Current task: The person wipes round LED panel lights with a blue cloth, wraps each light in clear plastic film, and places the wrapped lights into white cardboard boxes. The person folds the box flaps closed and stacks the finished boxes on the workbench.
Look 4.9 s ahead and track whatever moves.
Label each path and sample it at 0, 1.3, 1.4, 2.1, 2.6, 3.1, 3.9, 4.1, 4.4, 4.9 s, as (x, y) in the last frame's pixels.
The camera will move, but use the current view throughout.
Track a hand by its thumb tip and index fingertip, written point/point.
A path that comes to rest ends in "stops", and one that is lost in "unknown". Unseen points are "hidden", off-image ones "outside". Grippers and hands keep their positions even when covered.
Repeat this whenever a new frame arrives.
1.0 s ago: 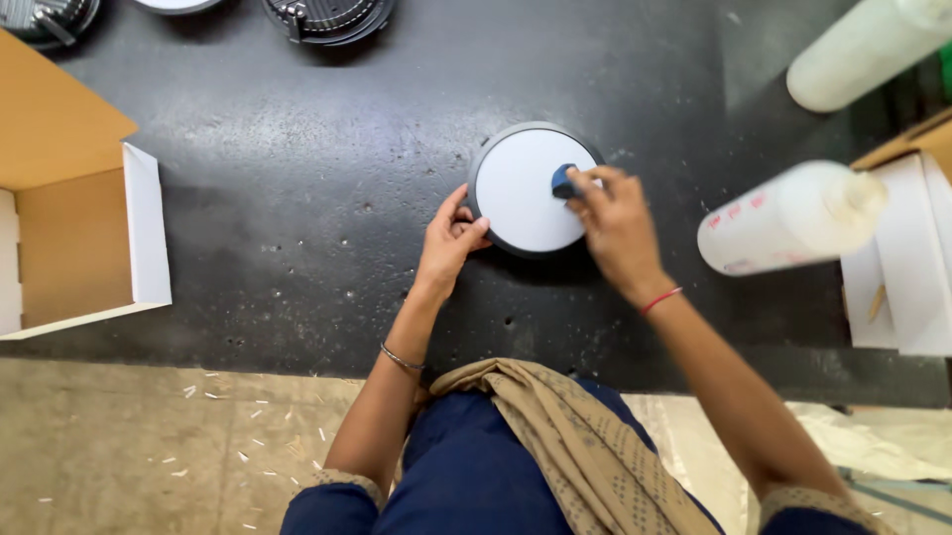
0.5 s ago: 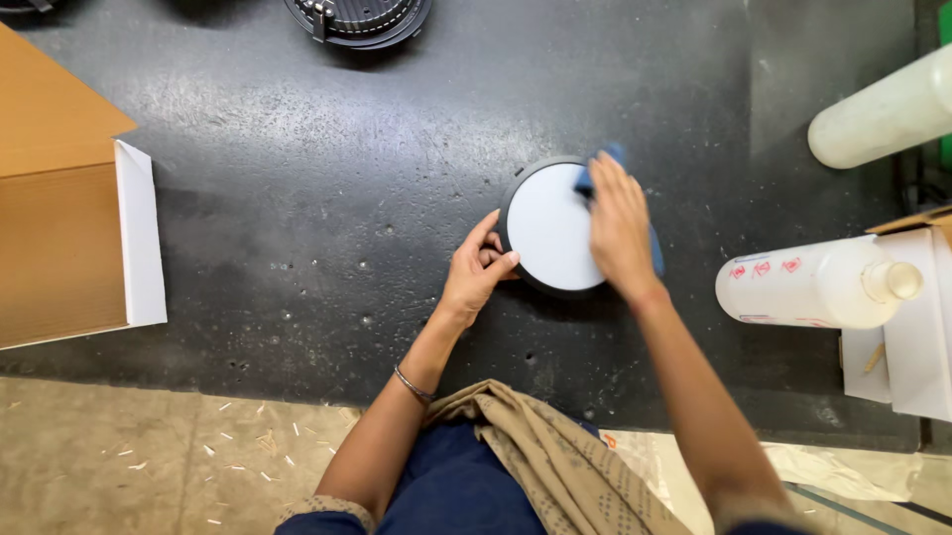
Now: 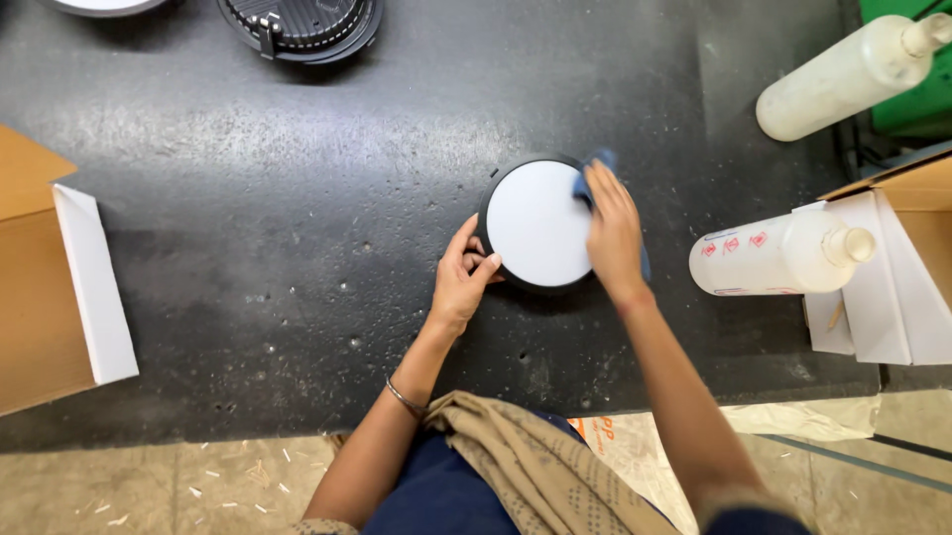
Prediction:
blue cloth: (598, 181) (563, 168) (592, 188) (540, 258) (539, 262) (486, 231) (414, 237) (387, 290) (359, 175) (374, 290)
round black-rimmed LED panel light: (543, 223) (538, 225) (541, 224) (586, 152) stops
round black-rimmed LED panel light: (297, 18) (297, 18) (297, 18) (297, 18) (265, 79) (376, 253) stops
left hand: (498, 258)/(480, 217) (491, 250)/(475, 216) (493, 252)/(476, 217) (316, 20)/(242, 36) (241, 104)/(204, 91) (349, 312)/(358, 288) (328, 305)/(307, 248) (328, 306)/(304, 242) (329, 305)/(303, 242) (315, 287)/(306, 240)
right hand: (594, 213)/(582, 174) (579, 193)/(556, 162) (603, 212)/(585, 183) (568, 287)/(541, 253) (562, 287)/(541, 254) (510, 259)/(485, 225) (423, 272)/(391, 259) (419, 301)/(383, 290) (374, 203)/(338, 183) (402, 312)/(358, 303)

